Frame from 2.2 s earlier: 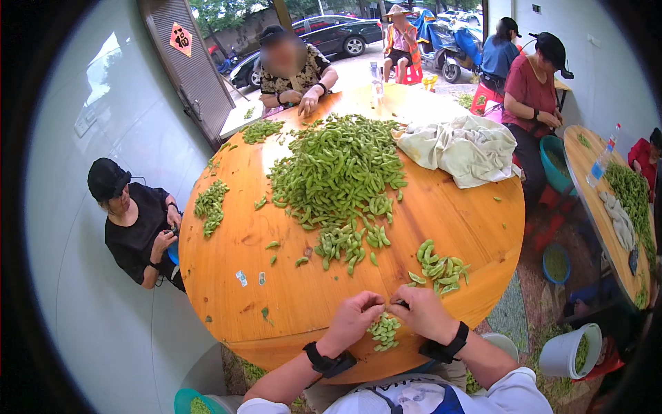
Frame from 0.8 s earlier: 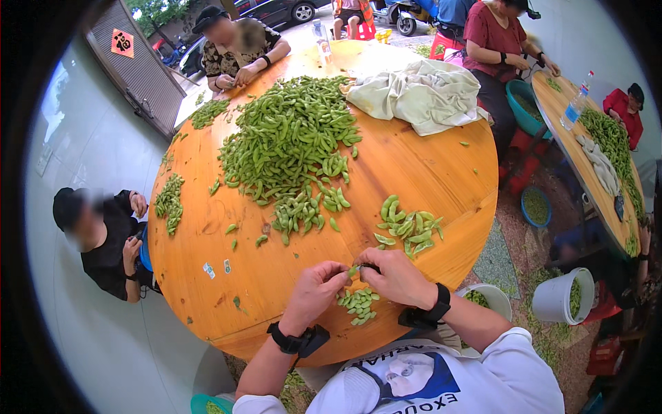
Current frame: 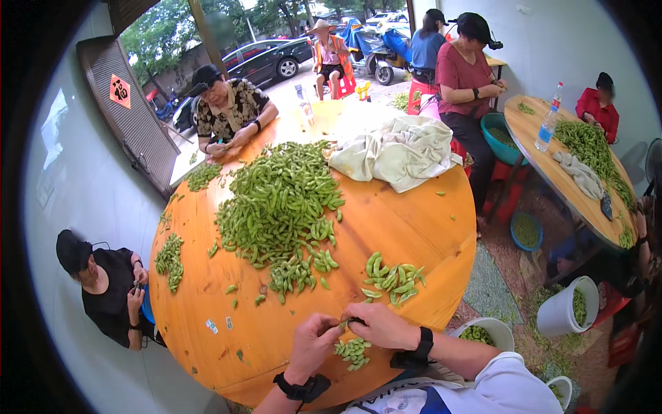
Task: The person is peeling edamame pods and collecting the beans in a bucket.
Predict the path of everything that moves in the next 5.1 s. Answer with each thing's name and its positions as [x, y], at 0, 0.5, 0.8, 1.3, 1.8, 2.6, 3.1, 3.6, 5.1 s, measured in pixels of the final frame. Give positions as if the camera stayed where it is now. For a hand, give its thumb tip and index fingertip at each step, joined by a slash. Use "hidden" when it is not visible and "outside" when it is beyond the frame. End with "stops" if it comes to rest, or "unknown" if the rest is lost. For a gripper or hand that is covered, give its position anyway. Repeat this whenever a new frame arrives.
small black-handled knife: [355, 321] [359, 316] [358, 317] [359, 316] [357, 325] [366, 316] [380, 292] [363, 308] [360, 316]
green edamame pod: [343, 324] [344, 324] [344, 323] [344, 323] [344, 328] [349, 326] [367, 300] hidden hidden
green edamame pod: [325, 283] [325, 283] [325, 283] [325, 283] [325, 283] [325, 283] [326, 283] [326, 302] [345, 320]
left hand: [340, 328]/[337, 325] [340, 331]/[337, 326] [346, 331]/[340, 325] [341, 327]/[341, 330] [340, 325]/[343, 325] [336, 333]/[340, 325] [328, 295]/[325, 279] [328, 307]/[326, 304] [342, 323]/[340, 319]
right hand: [351, 324]/[346, 317] [350, 324]/[347, 323] [351, 322]/[349, 320] [353, 322]/[352, 321] [351, 327]/[352, 323] [360, 319]/[359, 316] [379, 293]/[377, 286] [360, 311]/[356, 304] [354, 319]/[351, 317]

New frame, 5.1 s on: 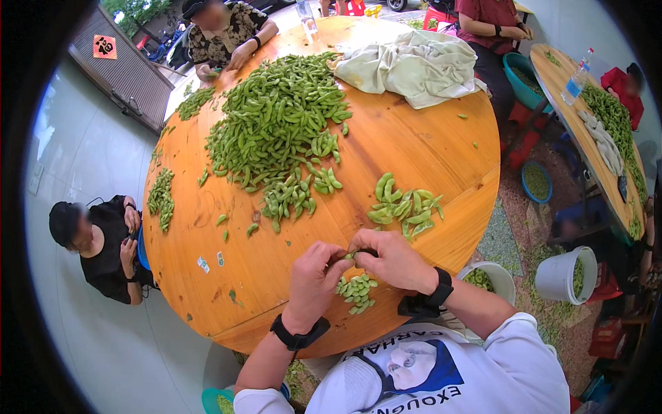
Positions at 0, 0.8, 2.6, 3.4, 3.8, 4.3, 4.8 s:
small black-handled knife: [366, 252] [369, 248] [357, 260] [386, 223] [364, 248] stops
green edamame pod: [349, 256] [347, 255] [350, 262] [373, 230] hidden hidden hidden
green edamame pod: hidden hidden hidden hidden [297, 207] [316, 231] [344, 254]
left hand: [345, 259]/[343, 253] [346, 259]/[343, 254] [343, 257]/[348, 259] [320, 229]/[314, 220] [299, 212]/[292, 206] [313, 231]/[315, 232] [342, 259]/[342, 251]
right hand: [359, 255]/[356, 251] [358, 253]/[355, 249] [355, 267]/[364, 258] [385, 228]/[383, 219] [366, 251]/[358, 246] [358, 262]/[347, 255] [360, 253]/[354, 247]

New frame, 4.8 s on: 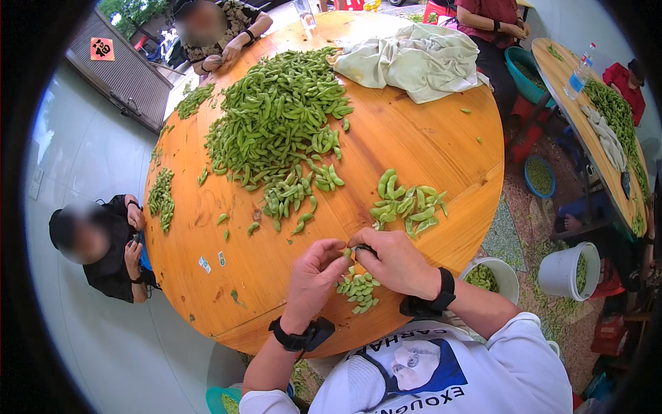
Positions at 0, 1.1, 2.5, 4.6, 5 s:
small black-handled knife: [365, 248] [369, 247] [371, 253] [369, 262] [362, 251]
left hand: [344, 257]/[345, 249] [339, 253]/[339, 246] [342, 266]/[343, 263] [336, 252]/[347, 253] [328, 245]/[336, 246]
right hand: [363, 251]/[357, 245] [363, 248]/[360, 238] [359, 264]/[354, 264] [357, 271]/[354, 266] [349, 263]/[352, 258]

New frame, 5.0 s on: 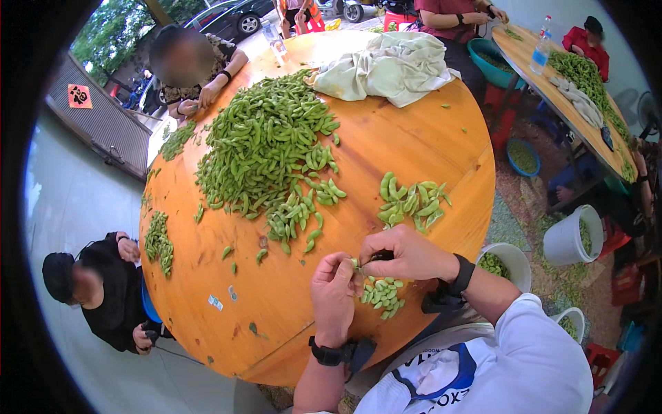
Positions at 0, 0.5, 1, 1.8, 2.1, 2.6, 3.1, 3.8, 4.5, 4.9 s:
small black-handled knife: [380, 256] [390, 225] [377, 247] [378, 241] [377, 252] [376, 255] [397, 206] [463, 308] hidden hidden
green edamame pod: [356, 264] [348, 262] [355, 262] [363, 261] [360, 264] [364, 262] [383, 204] hidden hidden hidden
pile of shelled beans: [383, 296] [383, 296] [383, 296] [383, 296] [383, 296] [383, 296] [383, 296] [383, 296] [383, 296] [398, 297]
blue plastic basin: hidden hidden hidden hidden hidden hidden [430, 336] [430, 336] [411, 318] [415, 317]
left hand: [342, 258]/[351, 258] [337, 257]/[343, 257] [346, 259]/[348, 258] [357, 263]/[358, 254] [351, 259]/[355, 257] [358, 265]/[360, 257] [361, 278]/[359, 272] [378, 281]/[357, 254] [360, 252]/[347, 229] [402, 306]/[393, 273]
right hand: [369, 269]/[370, 265] [380, 235]/[380, 227] [367, 259]/[363, 254] [370, 254]/[367, 257] [367, 270]/[372, 257] [370, 264]/[375, 256] [385, 214]/[383, 201] [453, 321]/[446, 314] [437, 312]/[432, 300] [441, 328]/[436, 318]

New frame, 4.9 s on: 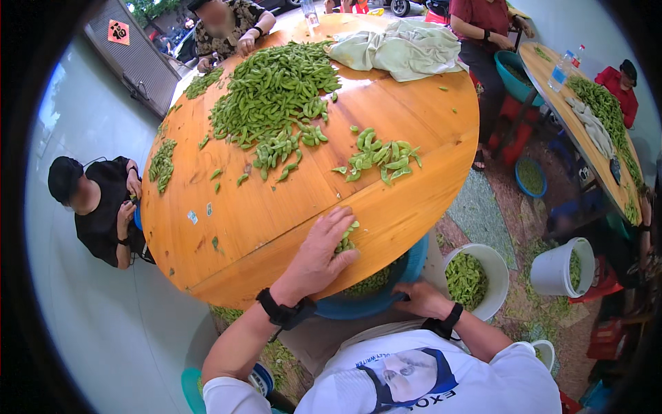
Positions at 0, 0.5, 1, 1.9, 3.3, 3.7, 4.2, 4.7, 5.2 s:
small black-handled knife: hidden hidden hidden [493, 263] [369, 128] [365, 149] stops
pile of shelled beans: [346, 237] [383, 280] hidden hidden hidden hidden hidden hidden hidden
pile of empty pod husks: [382, 156] [382, 156] [382, 156] [399, 153] hidden hidden hidden hidden hidden
blue plastic basin: [372, 284] [386, 284] [394, 280] [378, 288] [378, 288] [378, 288] hidden hidden hidden
bunch of unshelled edamame pods: [277, 151] [277, 151] [277, 151] [277, 151] [277, 151] [287, 155] [296, 150] [296, 150] [299, 156]
left hand: [353, 254]/[351, 219] [371, 299]/[380, 282] [376, 309]/[385, 291] [401, 171]/[380, 128] [292, 179]/[284, 168] [292, 159]/[274, 145] [293, 118]/[275, 97] [293, 115]/[280, 99] [317, 137]/[300, 116]
right hand: [397, 305]/[395, 294] [399, 313]/[398, 300] [405, 312]/[400, 298] [478, 239]/[477, 244] [362, 97]/[356, 97] [355, 122]/[351, 123] [350, 126]/[347, 129] [348, 123]/[345, 128] [345, 125]/[342, 131]

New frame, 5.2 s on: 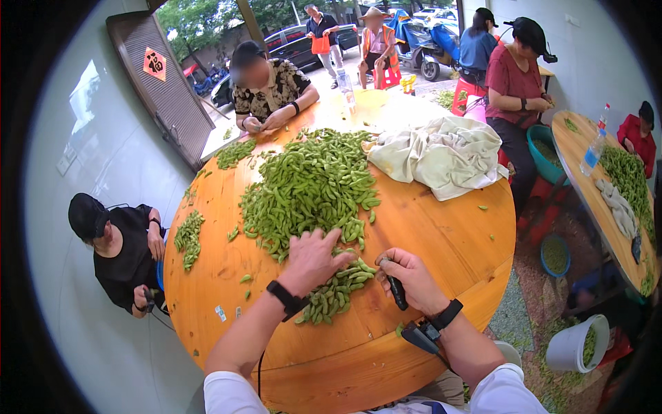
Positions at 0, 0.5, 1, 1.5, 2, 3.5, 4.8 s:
left hand: [352, 260]/[335, 231] [331, 227]/[323, 203] [333, 284]/[332, 260] [322, 232]/[293, 208] [314, 244]/[309, 230] [368, 258]/[372, 230] [308, 258]/[308, 245]

